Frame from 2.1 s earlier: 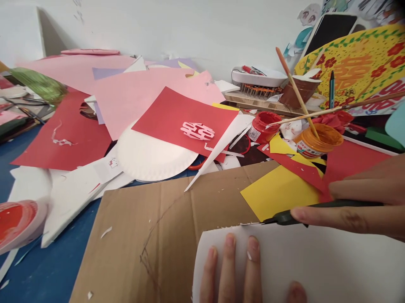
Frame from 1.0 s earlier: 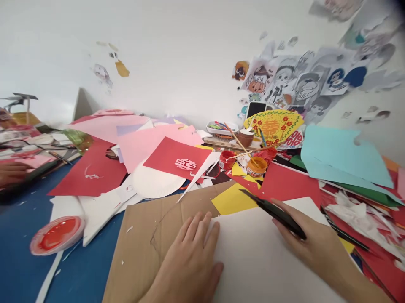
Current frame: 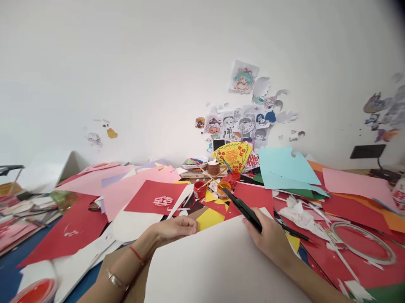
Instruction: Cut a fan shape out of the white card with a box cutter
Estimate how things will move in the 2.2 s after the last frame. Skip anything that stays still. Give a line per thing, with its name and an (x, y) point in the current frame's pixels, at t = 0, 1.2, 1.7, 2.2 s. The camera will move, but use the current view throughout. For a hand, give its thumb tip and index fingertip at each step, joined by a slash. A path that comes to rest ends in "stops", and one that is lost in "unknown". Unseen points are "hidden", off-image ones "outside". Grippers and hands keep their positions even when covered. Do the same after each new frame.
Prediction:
large white card: (218, 263) (228, 282) (233, 289) outside
left hand: (200, 230)/(190, 236) (201, 236)/(194, 245) (198, 242)/(197, 247) (189, 243)/(198, 251)

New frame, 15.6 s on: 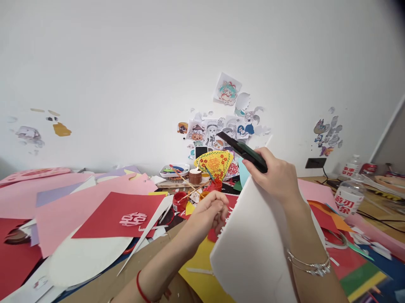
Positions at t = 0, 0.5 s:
left hand: (226, 198)/(224, 207) (238, 206)/(229, 225)

